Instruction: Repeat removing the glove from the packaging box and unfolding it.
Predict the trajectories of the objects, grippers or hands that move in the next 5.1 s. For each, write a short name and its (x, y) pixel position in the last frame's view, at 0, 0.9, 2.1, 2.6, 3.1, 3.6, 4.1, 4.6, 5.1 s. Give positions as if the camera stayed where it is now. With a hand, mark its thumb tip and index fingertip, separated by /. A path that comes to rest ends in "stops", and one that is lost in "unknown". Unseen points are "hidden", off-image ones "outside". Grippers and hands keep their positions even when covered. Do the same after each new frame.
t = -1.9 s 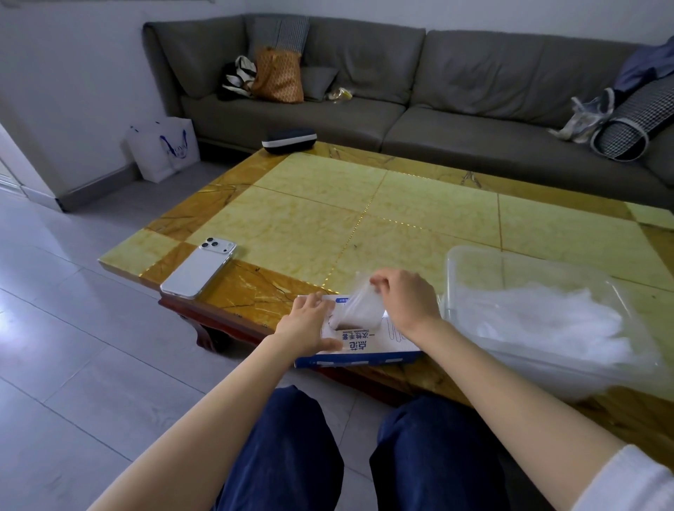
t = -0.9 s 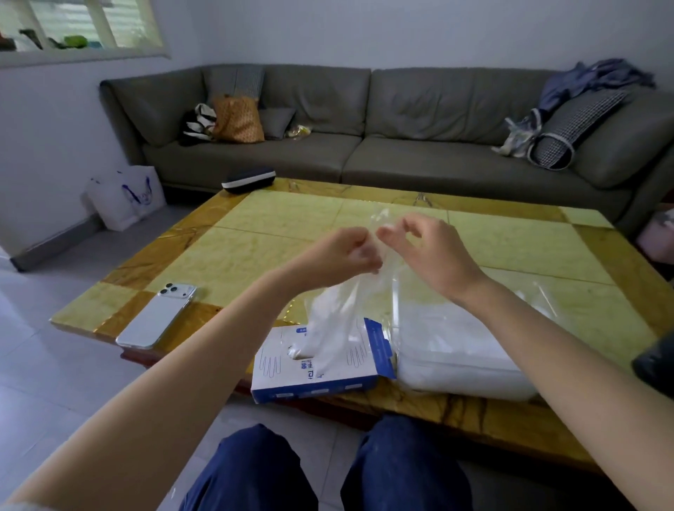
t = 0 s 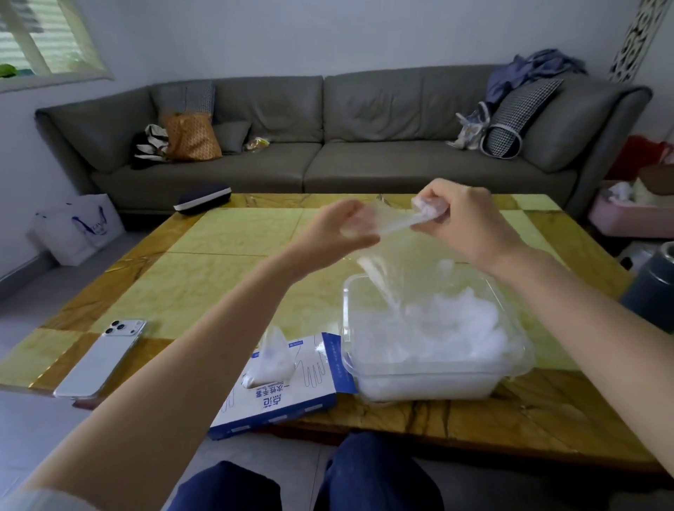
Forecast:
clear plastic glove: (400, 248) (420, 324) hidden hidden hidden hidden hidden hidden hidden
clear plastic glove: (271, 359) (271, 359) (268, 347) (275, 329) (303, 287) (317, 328) (321, 313) (384, 325) (430, 252)
left hand: (381, 239)/(377, 218) (392, 340)/(396, 325) (253, 376)/(253, 346) (278, 394)/(261, 347) (252, 347)/(253, 312) (328, 284)/(328, 282) (351, 251)/(354, 253) (373, 272)/(370, 277) (384, 258)/(384, 251)
right hand: (411, 223)/(417, 207) (438, 325)/(421, 318) (265, 366)/(280, 333) (303, 288)/(305, 303) (329, 239)/(339, 252) (330, 288)/(337, 277) (358, 317)/(348, 283) (393, 291)/(394, 289) (470, 253)/(451, 253)

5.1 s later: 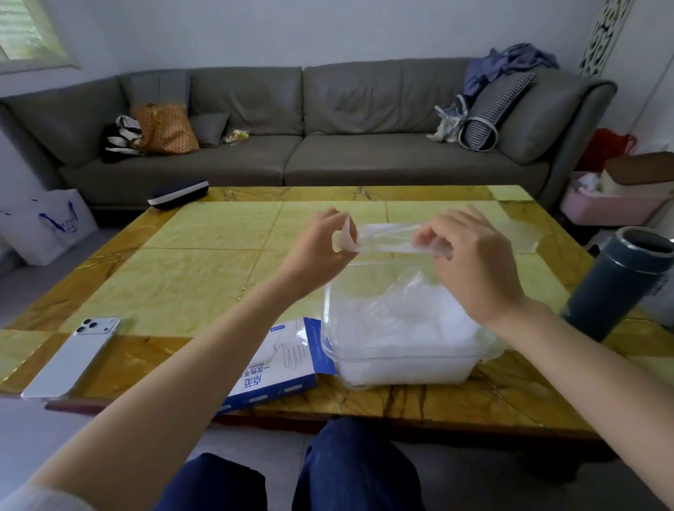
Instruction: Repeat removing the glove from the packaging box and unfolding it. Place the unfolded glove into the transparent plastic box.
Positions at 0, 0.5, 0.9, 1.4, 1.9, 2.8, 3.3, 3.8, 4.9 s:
clear plastic glove: (400, 240) (382, 318) (398, 327) (399, 325) hidden hidden hidden hidden hidden
clear plastic glove: (248, 354) (248, 354) (248, 354) (248, 354) (248, 354) (255, 327) (280, 320) (321, 297) (330, 291)
left hand: (358, 247)/(357, 241) (370, 293)/(386, 292) (367, 342)/(382, 308) (381, 335)/(386, 305) (222, 342)/(244, 318) (247, 374)/(243, 354) (271, 310)/(262, 275) (293, 295)/(292, 301) (335, 264)/(330, 265)
right hand: (439, 240)/(420, 240) (380, 321)/(375, 310) (422, 333)/(398, 311) (410, 323)/(404, 309) (261, 345)/(247, 319) (267, 290)/(270, 292) (276, 276)/(286, 275) (375, 261)/(363, 251) (346, 240)/(357, 204)

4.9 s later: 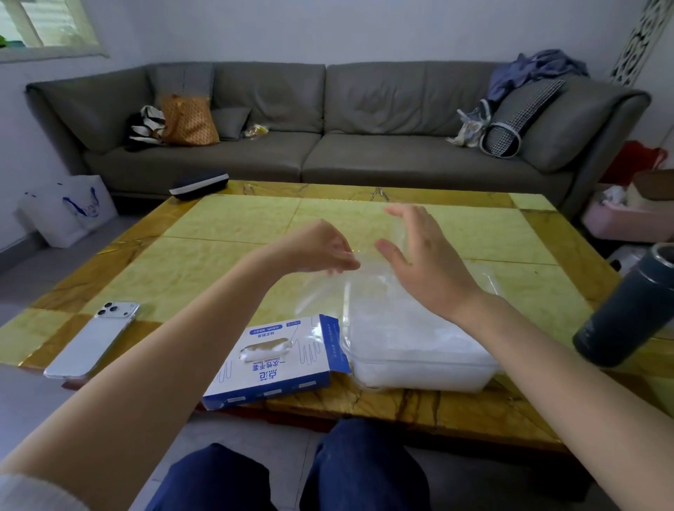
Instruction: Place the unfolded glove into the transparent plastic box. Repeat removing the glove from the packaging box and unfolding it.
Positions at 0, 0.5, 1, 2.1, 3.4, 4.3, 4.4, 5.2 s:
clear plastic glove: (353, 290) (401, 268) (424, 264) (415, 326) hidden hidden hidden hidden
clear plastic glove: (264, 354) (264, 354) (264, 354) (264, 354) (266, 349) (313, 317) (313, 310) (339, 263)
left hand: (359, 263)/(353, 264) (380, 242)/(377, 237) (373, 286)/(378, 291) (379, 346)/(394, 326) (266, 374)/(260, 336) (302, 293)/(292, 271) (314, 290)/(306, 284) (284, 276)/(287, 261)
right hand: (374, 239)/(387, 204) (456, 233)/(440, 220) (452, 297)/(421, 292) (445, 337)/(419, 323) (271, 334)/(276, 343) (315, 257)/(323, 265) (313, 260)/(319, 264) (351, 263)/(354, 253)

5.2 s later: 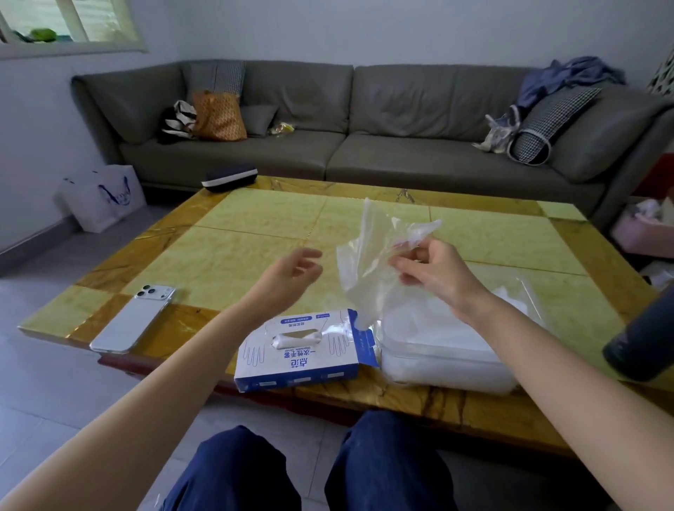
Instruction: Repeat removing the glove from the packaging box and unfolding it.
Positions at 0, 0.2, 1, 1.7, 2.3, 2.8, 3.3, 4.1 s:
clear plastic glove: (377, 258) (383, 272) (453, 276) (442, 326) (440, 325) hidden hidden hidden
left hand: (323, 268)/(325, 254) (374, 239)/(365, 230) (408, 281)/(413, 286) (410, 343)/(419, 316) (412, 339)/(420, 313) (298, 342)/(289, 316) (289, 364)/(282, 327) (290, 365)/(281, 326)
right hand: (390, 259)/(392, 249) (393, 266)/(390, 255) (476, 301)/(462, 305) (457, 338)/(441, 320) (466, 330)/(452, 320) (344, 313)/(320, 298) (295, 334)/(300, 340) (300, 321)/(309, 312)

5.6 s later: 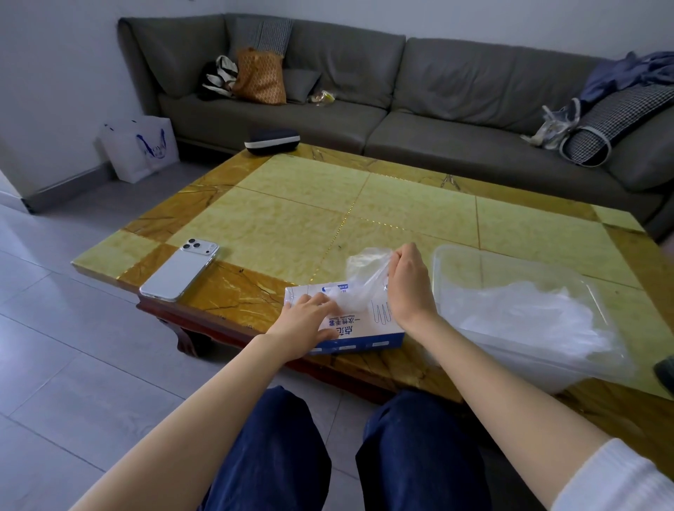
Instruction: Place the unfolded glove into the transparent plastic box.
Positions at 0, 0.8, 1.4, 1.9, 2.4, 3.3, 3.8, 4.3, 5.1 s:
clear plastic glove: (369, 280) (402, 279) (444, 265) (555, 214) (508, 299) (491, 318) hidden hidden hidden
clear plastic glove: hidden hidden (343, 311) (343, 311) (343, 311) (343, 311) (345, 304) (347, 297) (409, 267)
left hand: (340, 329)/(342, 309) (402, 245)/(396, 249) (440, 240)/(430, 244) (503, 181)/(519, 170) (441, 273)/(468, 291) (454, 330)/(464, 311) (371, 261)/(388, 246) (329, 328)/(328, 298) (375, 240)/(380, 211)
right hand: (401, 251)/(392, 262) (447, 233)/(433, 242) (493, 237)/(489, 240) (629, 186)/(611, 197) (546, 319)/(509, 316) (522, 328)/(502, 316) (395, 283)/(388, 265) (362, 287)/(358, 289) (424, 256)/(425, 262)

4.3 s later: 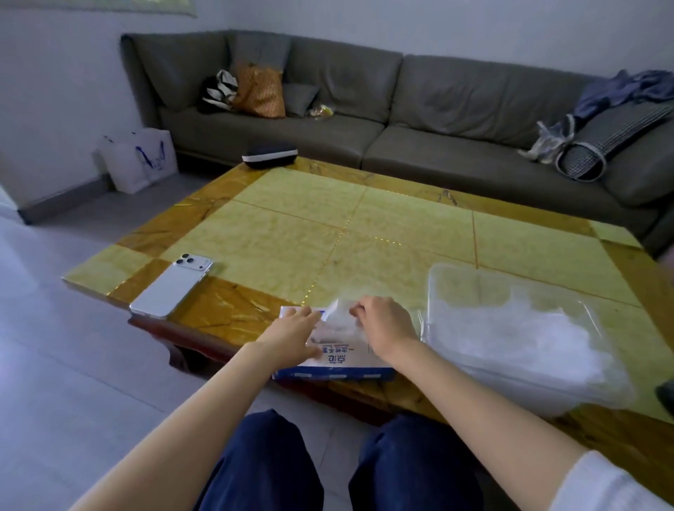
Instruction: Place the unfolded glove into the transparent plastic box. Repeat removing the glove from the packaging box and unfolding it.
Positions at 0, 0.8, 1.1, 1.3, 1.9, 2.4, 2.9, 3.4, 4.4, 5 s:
clear plastic glove: (341, 316) (404, 288) (420, 313) (427, 295) (516, 255) (511, 290) (496, 336) (487, 344) hidden hidden
left hand: (322, 348)/(323, 316) (369, 260)/(375, 230) (410, 274)/(419, 271) (416, 247)/(419, 247) (503, 188)/(495, 190) (465, 295)/(469, 296) (477, 315)/(486, 305) (449, 343)/(462, 323) (329, 354)/(325, 313) (328, 355)/(321, 310)
right hand: (357, 306)/(353, 308) (419, 277)/(420, 283) (431, 287)/(419, 284) (446, 256)/(454, 237) (556, 221)/(544, 223) (539, 322)/(496, 316) (496, 331)/(491, 317) (497, 365)/(482, 335) (341, 334)/(336, 323) (375, 316)/(368, 325)

